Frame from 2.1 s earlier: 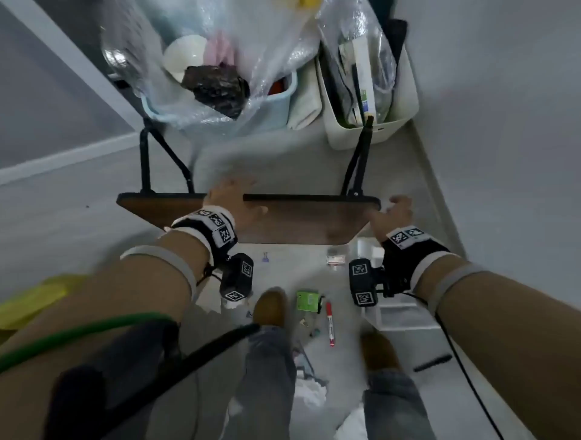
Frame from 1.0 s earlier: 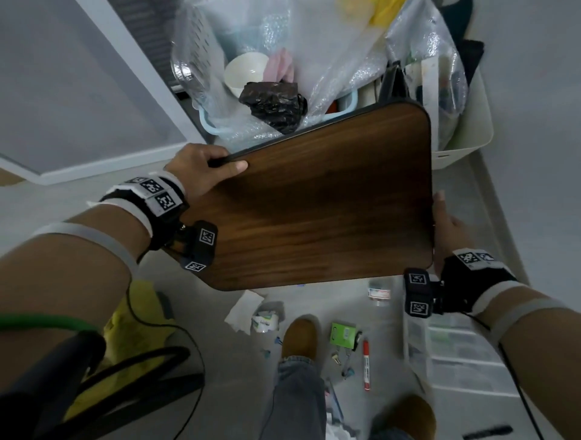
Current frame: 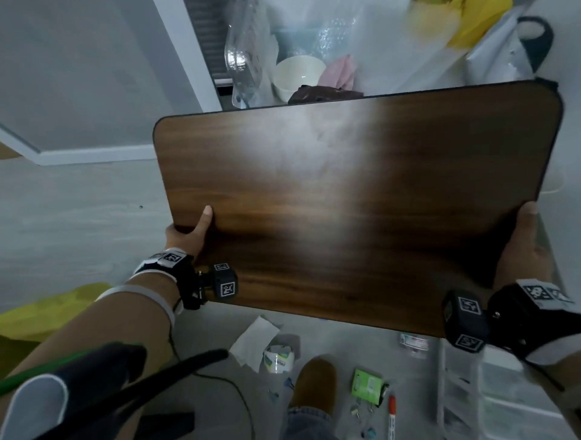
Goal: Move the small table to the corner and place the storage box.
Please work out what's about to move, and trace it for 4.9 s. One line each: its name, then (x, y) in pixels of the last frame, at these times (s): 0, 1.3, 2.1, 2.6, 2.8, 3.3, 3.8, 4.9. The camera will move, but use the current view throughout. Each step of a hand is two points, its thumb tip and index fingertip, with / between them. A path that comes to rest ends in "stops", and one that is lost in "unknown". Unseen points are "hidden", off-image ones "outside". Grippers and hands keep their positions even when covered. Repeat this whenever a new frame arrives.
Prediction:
small wooden folding table: (350, 209) (318, 181) (302, 184) stops
white plastic drawer storage box: (504, 399) (504, 399) (504, 399) (504, 399) (517, 405) outside (449, 194) (336, 190)
left hand: (209, 207)/(178, 223) (235, 241)/(224, 215) outside (492, 433)/(460, 394) (504, 411)/(475, 383) outside/(547, 396) (435, 273)/(402, 240) outside
right hand: (539, 204)/(491, 240) (448, 218)/(454, 209) outside (576, 426)/outside (559, 410)/(563, 406) outside outside (506, 426)/(502, 371)

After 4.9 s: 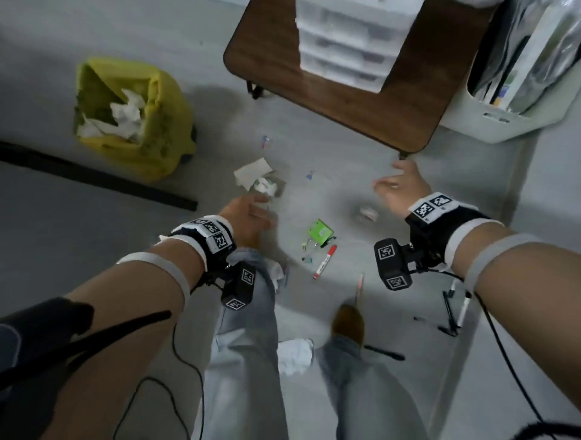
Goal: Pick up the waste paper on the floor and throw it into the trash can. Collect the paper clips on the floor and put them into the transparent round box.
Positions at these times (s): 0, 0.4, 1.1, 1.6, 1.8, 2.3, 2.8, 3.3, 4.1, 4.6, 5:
crumpled white tissue: (295, 356) (295, 356) (297, 357) (268, 314) (273, 303) hidden hidden hidden hidden hidden hidden
long crumpled white tissue: (275, 272) (275, 272) (275, 272) (275, 272) (271, 280) (239, 248) (248, 192) hidden hidden hidden hidden
flat white paper tissue: (252, 171) (252, 171) (252, 171) (252, 171) (252, 171) (252, 171) (252, 171) (240, 155) (116, 124) (127, 120) (127, 120)
left hand: (275, 224)/(269, 204) (267, 311)/(258, 296) (283, 365)/(289, 349) (267, 313)/(260, 298) (267, 290)/(269, 274) (235, 251)/(230, 252) (243, 187)/(252, 164) (231, 151)/(231, 152) (100, 145)/(89, 138) (265, 162)/(269, 158) (295, 193)/(298, 185)
right hand: (374, 180)/(394, 166) (346, 285)/(351, 269) (284, 305)/(278, 305) (278, 291)/(273, 293) (284, 278)/(278, 279) (291, 253)/(287, 254) (282, 183)/(278, 178) (246, 150)/(247, 142) (136, 125)/(119, 111) (295, 162)/(295, 163) (357, 208)/(376, 207)

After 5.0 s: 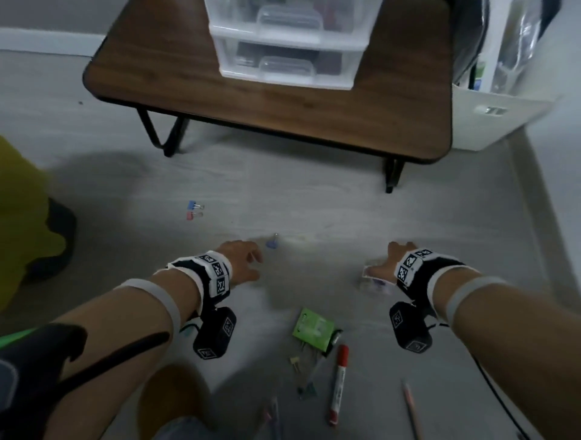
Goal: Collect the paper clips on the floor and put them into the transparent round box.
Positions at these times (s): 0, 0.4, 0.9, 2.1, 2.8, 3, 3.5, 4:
transparent round box: (374, 279) (335, 283) (294, 268) (271, 285) stops
roll of tape: (209, 273) (209, 269) (210, 263) (153, 287) stops
blue binder clip: (272, 242) (272, 242) (272, 242) (272, 242) (287, 251) (266, 245) (193, 280) (181, 286)
blue binder clip: (217, 316) (217, 316) (217, 316) (217, 316) (227, 295) (214, 281) (189, 285) (176, 292)
left hand: (260, 274)/(260, 259) (262, 278)/(262, 261) (204, 274)/(193, 256) (222, 317)/(221, 289) (219, 301)/(222, 293) (213, 287)/(215, 276) (188, 260)/(193, 271) (181, 263)/(185, 274)
right hand: (366, 272)/(390, 263) (332, 286)/(348, 269) (286, 287)/(299, 252) (257, 259)/(268, 247) (291, 251)/(286, 250) (263, 251)/(263, 246) (211, 273)/(210, 263) (230, 287)/(233, 276)

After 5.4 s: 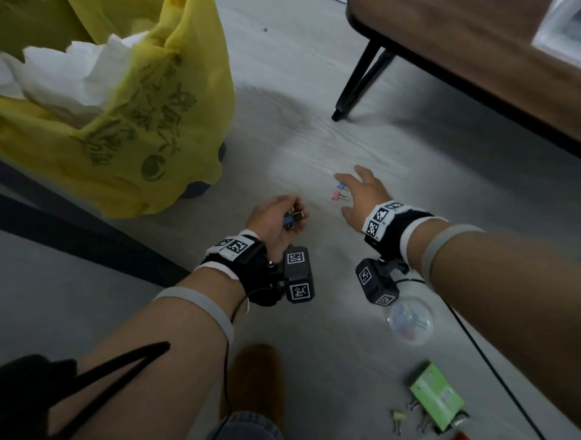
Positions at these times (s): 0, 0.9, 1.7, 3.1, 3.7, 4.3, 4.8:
blue and pink binder clip pair: (340, 191) (322, 269) hidden hidden hidden hidden hidden
pink binder clip: outside outside outside (384, 408) (376, 392) (368, 376) (355, 385)
teal binder clip: outside outside outside (419, 397) (416, 400) (409, 402) (417, 407)
yellow binder clip: (398, 418) (398, 418) (398, 418) (398, 418) (389, 401) (381, 383) (372, 391)
left hand: (293, 198)/(299, 202) (312, 242)/(333, 249) outside (388, 416)/(391, 405) (398, 426)/(397, 395) (368, 386)/(364, 378) (367, 393)/(377, 384)
right hand: (345, 209)/(338, 176) (316, 283)/(317, 262) outside (444, 428)/(428, 397) (432, 430)/(417, 392) (443, 436)/(427, 411) (435, 425)/(429, 413)

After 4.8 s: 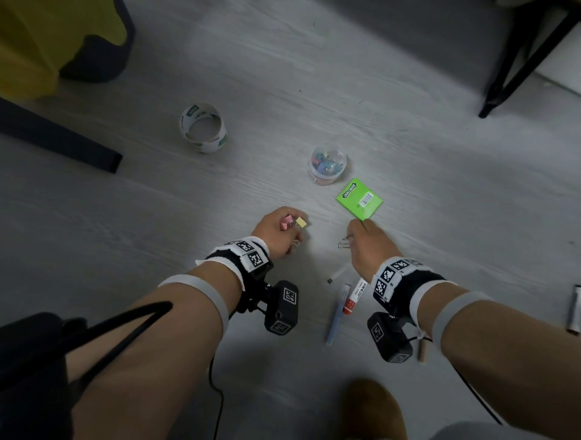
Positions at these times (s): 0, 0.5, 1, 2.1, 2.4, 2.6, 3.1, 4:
transparent round box: (327, 165) (327, 165) (327, 165) (327, 165) (320, 163) (302, 162) (264, 186) (271, 197)
teal binder clip: (345, 242) (341, 242) (298, 222) (261, 223) (259, 223) (264, 219) (252, 225) (254, 236)
yellow binder clip: (300, 222) (305, 233) hidden (265, 215) hidden hidden hidden hidden
left hand: (296, 224)/(304, 217) (311, 214)/(310, 231) (288, 218)/(295, 220) (265, 199)/(285, 206) (256, 186)/(260, 206) (264, 181)/(268, 201) (223, 177)/(266, 211) (247, 182)/(274, 218)
right hand: (355, 244)/(351, 237) (357, 250)/(345, 237) (284, 231)/(281, 224) (261, 229)/(264, 208) (315, 187)/(320, 142) (294, 181)/(306, 144) (256, 195)/(274, 170) (270, 217)/(266, 175)

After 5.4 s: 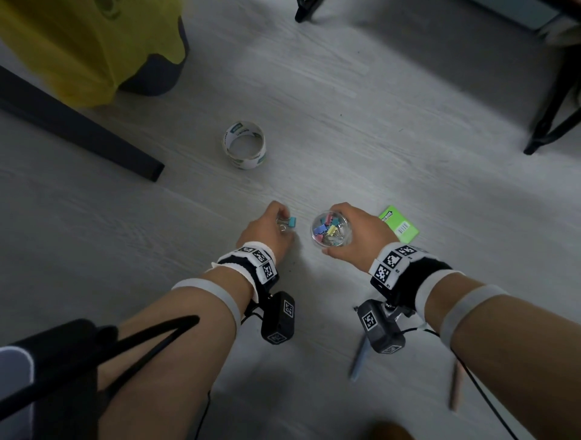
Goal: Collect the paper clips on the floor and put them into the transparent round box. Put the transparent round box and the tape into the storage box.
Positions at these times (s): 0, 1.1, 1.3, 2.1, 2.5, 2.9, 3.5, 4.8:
transparent round box: (330, 230) (321, 227) (322, 231) (320, 218) (307, 232) (313, 224) (349, 206) hidden
clear round lid: hidden hidden hidden hidden (363, 251) (355, 192) (349, 201) hidden
left hand: (289, 230)/(286, 219) (302, 199)/(309, 199) (313, 203)/(322, 199) (298, 193)/(299, 184) (301, 206)/(307, 217) (302, 204)/(316, 215) (345, 193)/(348, 191) unknown
right hand: (323, 252)/(332, 214) (311, 250)/(321, 212) (313, 251)/(323, 217) (311, 239)/(324, 202) (355, 268)/(352, 230) (337, 198)/(344, 178) (347, 224)/(333, 179) unknown

